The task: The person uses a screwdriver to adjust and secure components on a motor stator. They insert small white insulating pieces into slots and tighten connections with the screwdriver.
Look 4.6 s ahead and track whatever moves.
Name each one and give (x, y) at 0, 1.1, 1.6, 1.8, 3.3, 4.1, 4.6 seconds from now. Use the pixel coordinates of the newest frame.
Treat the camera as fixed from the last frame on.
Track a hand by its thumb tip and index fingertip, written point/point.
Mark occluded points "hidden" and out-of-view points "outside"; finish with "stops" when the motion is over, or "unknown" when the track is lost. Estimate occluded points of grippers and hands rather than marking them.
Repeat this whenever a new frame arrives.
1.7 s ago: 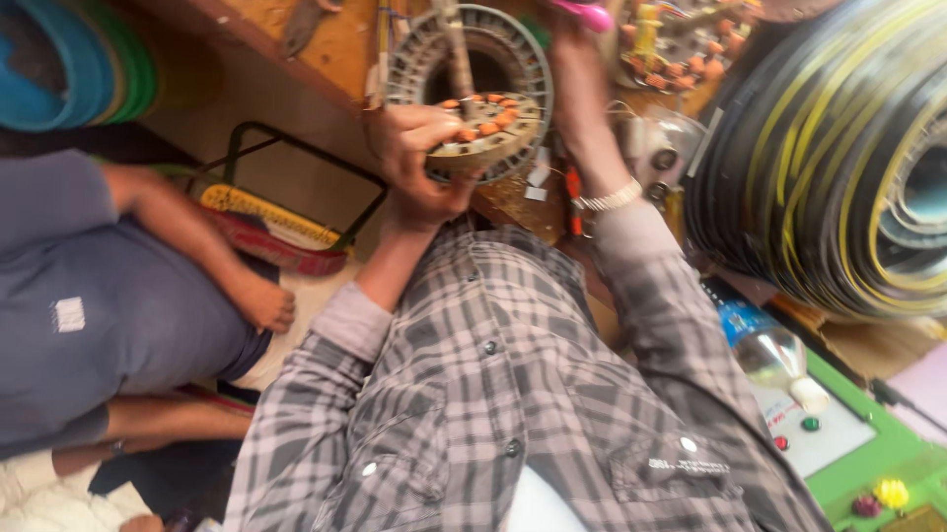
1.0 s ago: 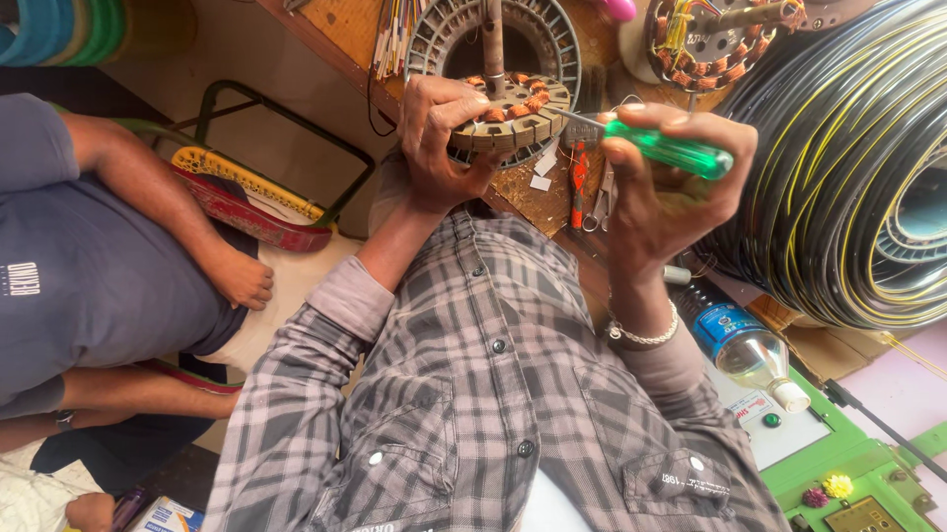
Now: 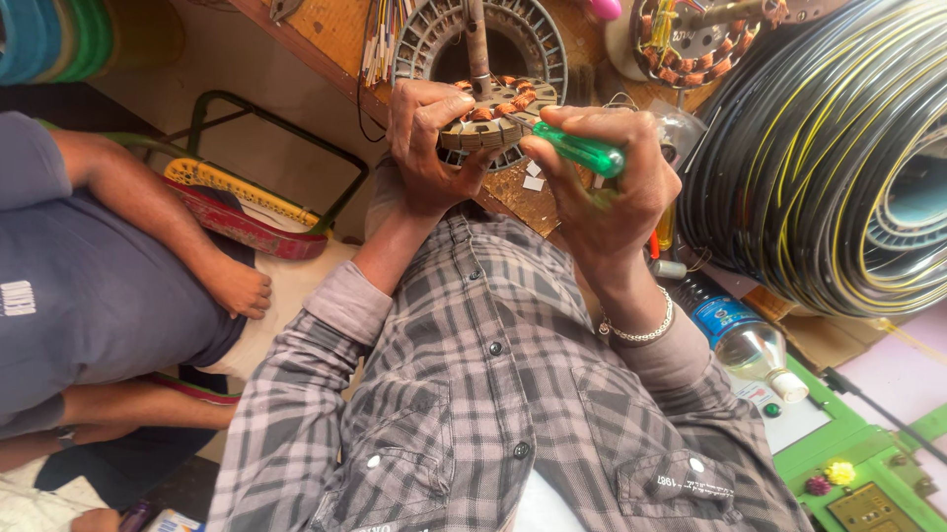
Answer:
copper-wound stator with shaft: (493, 112) (500, 104) (501, 108) (497, 111) (503, 60) (489, 73) (492, 75)
green-handled screwdriver: (565, 143) (561, 163) (561, 156) (568, 118) (756, 169) (609, 96) (607, 93)
left hand: (506, 147)/(463, 101) (517, 142)/(480, 103) (518, 142)/(482, 104) (520, 137)/(479, 101) (504, 70)/(488, 37) (491, 96)/(477, 50) (511, 94)/(486, 53)
right hand: (522, 143)/(574, 123) (524, 159)/(575, 145) (524, 146)/(576, 126) (525, 113)/(580, 79) (744, 152)/(753, 149) (578, 97)/(611, 67) (598, 101)/(613, 73)

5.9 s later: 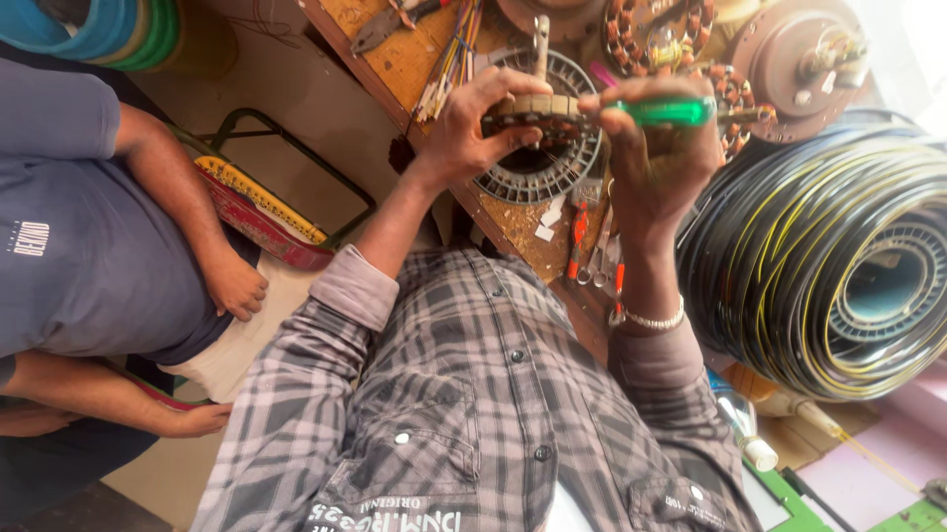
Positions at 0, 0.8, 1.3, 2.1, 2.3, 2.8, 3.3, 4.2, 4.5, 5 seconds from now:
green-handled screwdriver: (644, 111) (615, 132) (676, 115) (692, 113) (618, 154) hidden hidden hidden hidden hidden
left hand: (543, 137)/(543, 90) (543, 125)/(542, 86) (551, 131)/(563, 90) (541, 119)/(550, 77) (542, 122)/(549, 56) (541, 122)/(547, 94) (544, 126)/(539, 99) (419, 99)/(405, 93) (397, 54)/outside (411, 87)/(396, 58)
right hand: (610, 110)/(635, 87) (587, 120)/(616, 100) (657, 98)/(672, 79) (651, 107)/(660, 100) (604, 155)/(616, 133) (568, 121)/(558, 88) (556, 129)/(558, 110) (657, 194)/(640, 171) (706, 249)/(678, 239) (809, 258)/(789, 252)

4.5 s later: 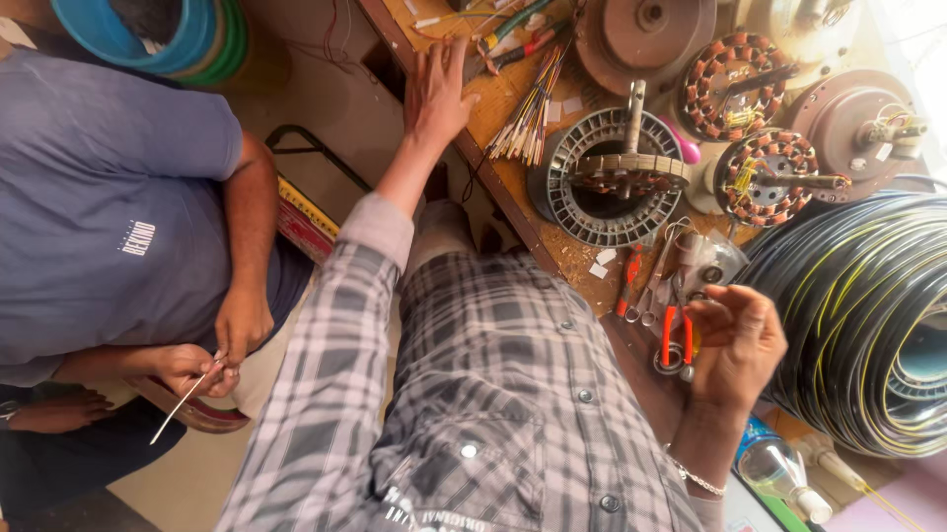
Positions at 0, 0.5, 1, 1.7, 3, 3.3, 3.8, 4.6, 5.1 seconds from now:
small white insulating piece: hidden hidden hidden hidden hidden (377, 135) (567, 115) (622, 259) (646, 264)
steel scissors: (653, 285) (653, 285) (653, 285) (653, 285) hidden hidden (671, 288) (644, 305) (717, 310)
pliers with green and red handles: (500, 52) (500, 52) (502, 106) (516, 85) hidden hidden (518, 87) stops
left hand: (473, 91)/(460, 40) (480, 122)/(472, 94) (503, 126)/(515, 112) (476, 121)/(497, 76) (424, 160)/(426, 149) (369, 136)/(374, 133) (569, 110)/(569, 110) (620, 263)/(636, 245) (642, 255)/(653, 250)
right hand: (763, 304)/(734, 291) (865, 324)/(844, 317) (907, 315)/(892, 305) (885, 332)/(864, 329) (767, 217)/(754, 217) (698, 267)/(683, 270) (661, 312)/(670, 312) (625, 340)/(625, 328) (642, 368)/(641, 324)

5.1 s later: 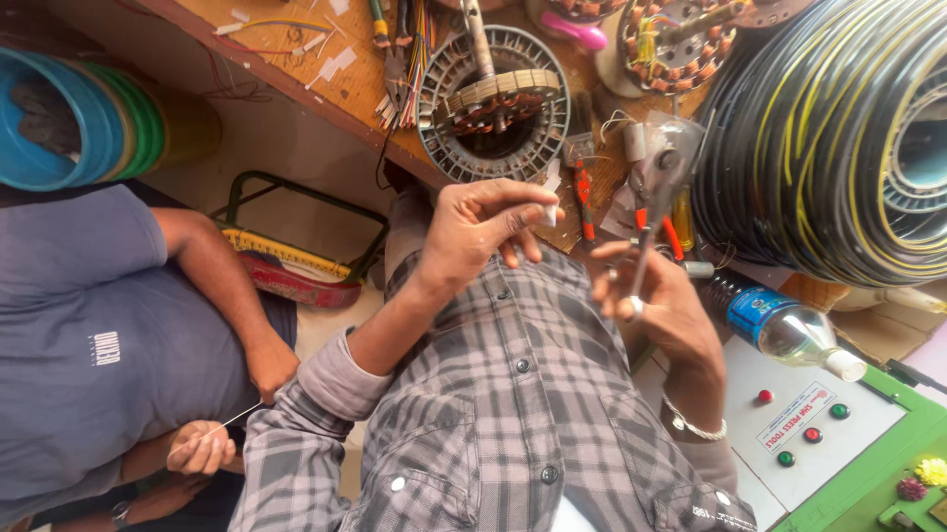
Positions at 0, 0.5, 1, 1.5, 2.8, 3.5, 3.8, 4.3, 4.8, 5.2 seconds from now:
small white insulating piece: (550, 214) (527, 165) (523, 159) (517, 158) (481, 235) (477, 257) (467, 245) (457, 231) (470, 222) (461, 234)
steel scissors: (661, 214) (544, 224) (541, 216) (533, 218) hidden (555, 189) stops
left hand: (540, 208)/(552, 194) (519, 156)/(523, 154) (516, 148)/(520, 146) (511, 146)/(515, 144) (470, 236)/(472, 227) (470, 257)/(475, 246) (458, 247)/(458, 238) (453, 231)/(442, 230) (456, 227)/(457, 220) (450, 236)/(451, 227)
right hand: (606, 310)/(597, 257) (532, 325)/(504, 253) (523, 316)/(501, 255) (518, 311)/(501, 264) (488, 238)/(492, 224) (476, 264)/(478, 258) (469, 253)/(476, 237) (465, 227)/(470, 216) (473, 227)/(481, 203) (462, 228)/(472, 222)

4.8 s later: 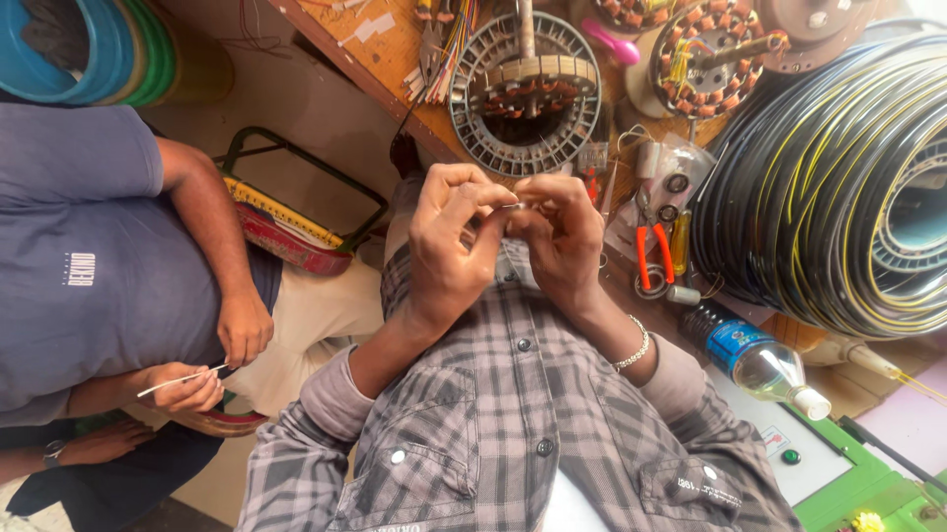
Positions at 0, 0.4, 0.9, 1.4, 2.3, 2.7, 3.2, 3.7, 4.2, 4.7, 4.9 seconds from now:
small white insulating piece: (513, 205) (506, 213) (503, 241) (505, 221) (531, 242) (543, 250) (557, 244) (589, 256) (792, 285) (623, 269) (627, 252)
left hand: (501, 207)/(505, 199) (496, 213)/(500, 204) (499, 249)/(502, 236) (501, 223)/(490, 216) (511, 262)/(515, 263) (726, 483)/(741, 484) outside outside (760, 459)/(837, 451) (635, 251)/(656, 206) (627, 249)/(636, 221)
right hand: (512, 212)/(526, 190) (506, 209)/(521, 203) (503, 239)/(510, 236) (514, 218)/(518, 209) (538, 238)/(550, 235) (547, 245)/(562, 232) (566, 246)/(576, 237) (594, 257)/(607, 246) (800, 299)/(794, 276) (641, 260)/(641, 262) (635, 254)/(632, 253)

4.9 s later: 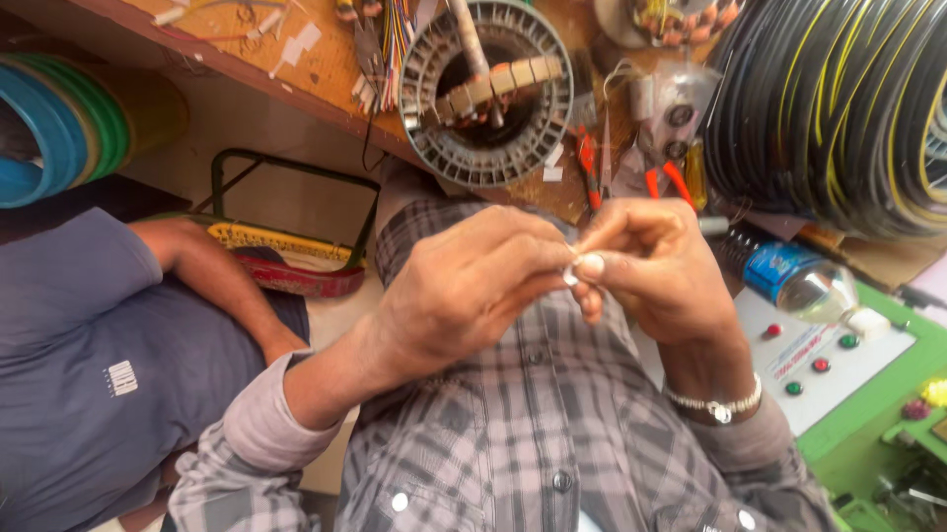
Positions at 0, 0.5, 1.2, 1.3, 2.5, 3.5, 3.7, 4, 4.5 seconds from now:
copper-wound stator with shaft: (493, 90) (493, 90) (463, 82) (463, 78) (481, 88) (473, 96) stops
small white insulating piece: (571, 275) (534, 148) (474, 124) (475, 125) (500, 128) (487, 109) (484, 104) (475, 110) (473, 114)
left hand: (563, 285)/(563, 257) (494, 206)/(474, 116) (466, 93)/(476, 49) (465, 92)/(474, 53) (487, 104)/(473, 66) (476, 115)/(458, 61) (474, 114)/(453, 57) (473, 113)/(452, 66) (481, 113)/(451, 68)
right hand: (587, 263)/(585, 259) (542, 146)/(549, 141) (480, 96)/(484, 99) (479, 100)/(483, 103) (506, 113)/(525, 113) (504, 103)/(504, 104) (498, 102)/(499, 101) (492, 112)/(482, 108) (498, 118)/(473, 115)

